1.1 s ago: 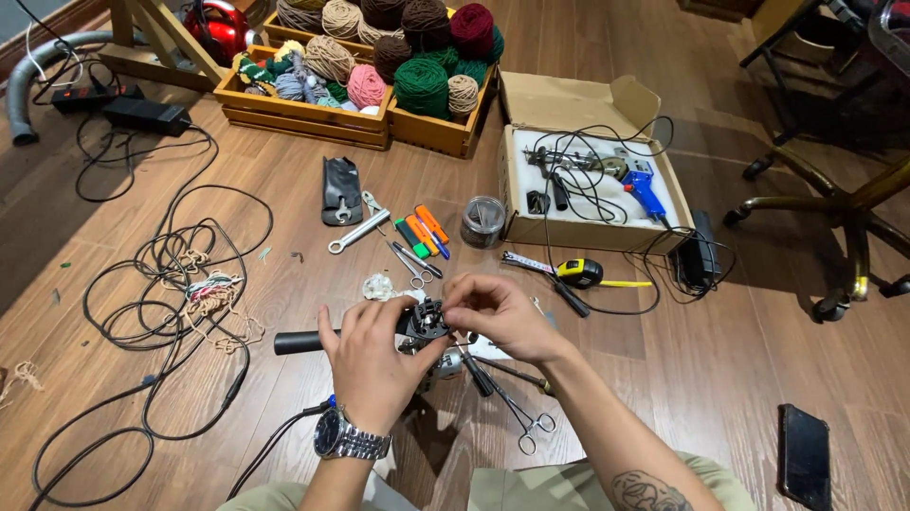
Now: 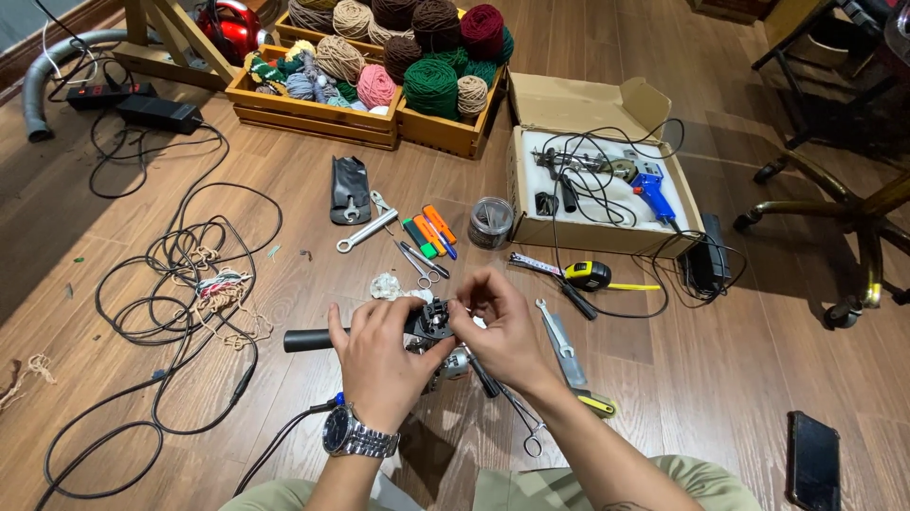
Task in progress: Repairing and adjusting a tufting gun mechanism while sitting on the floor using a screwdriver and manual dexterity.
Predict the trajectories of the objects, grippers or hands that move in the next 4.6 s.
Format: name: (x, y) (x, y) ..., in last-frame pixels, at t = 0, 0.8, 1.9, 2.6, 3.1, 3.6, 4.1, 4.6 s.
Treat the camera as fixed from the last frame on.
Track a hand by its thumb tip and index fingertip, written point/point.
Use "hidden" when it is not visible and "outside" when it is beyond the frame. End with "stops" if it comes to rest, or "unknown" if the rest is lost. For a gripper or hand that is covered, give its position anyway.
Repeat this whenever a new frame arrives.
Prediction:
left hand: (457, 339)/(424, 308) (464, 338)/(423, 313) (448, 347)/(420, 308) (436, 350)/(416, 307) stops
right hand: (450, 304)/(462, 302) (457, 314)/(440, 290) (452, 312)/(457, 303) (477, 294)/(444, 293) (442, 307)/(461, 306) (457, 309)/(458, 306) (441, 310)/(471, 317) (448, 312)/(461, 310)

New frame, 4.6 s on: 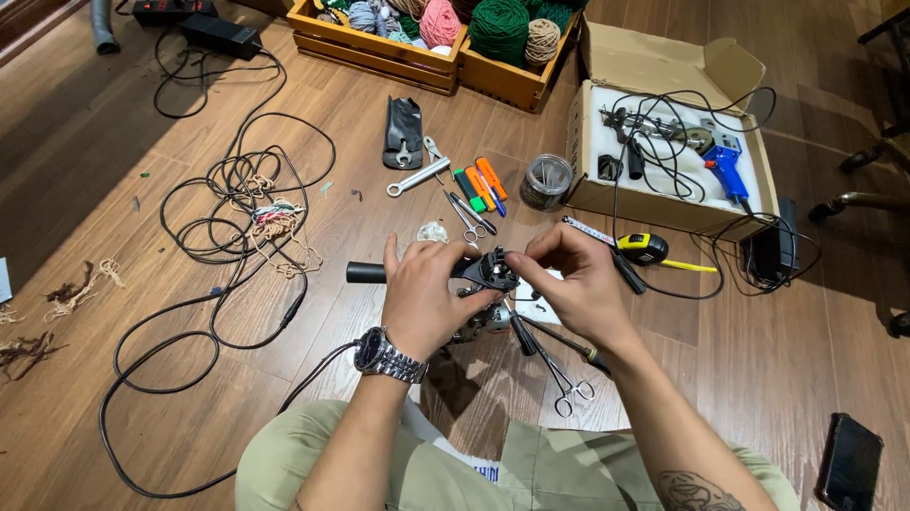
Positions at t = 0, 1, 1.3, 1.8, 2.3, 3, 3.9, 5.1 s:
right hand: (514, 262)/(527, 260) (522, 262)/(524, 243) (521, 261)/(528, 246) (515, 268)/(526, 240) (523, 268)/(529, 235) (516, 271)/(524, 240) (527, 269)/(516, 256) (515, 247)/(510, 238)

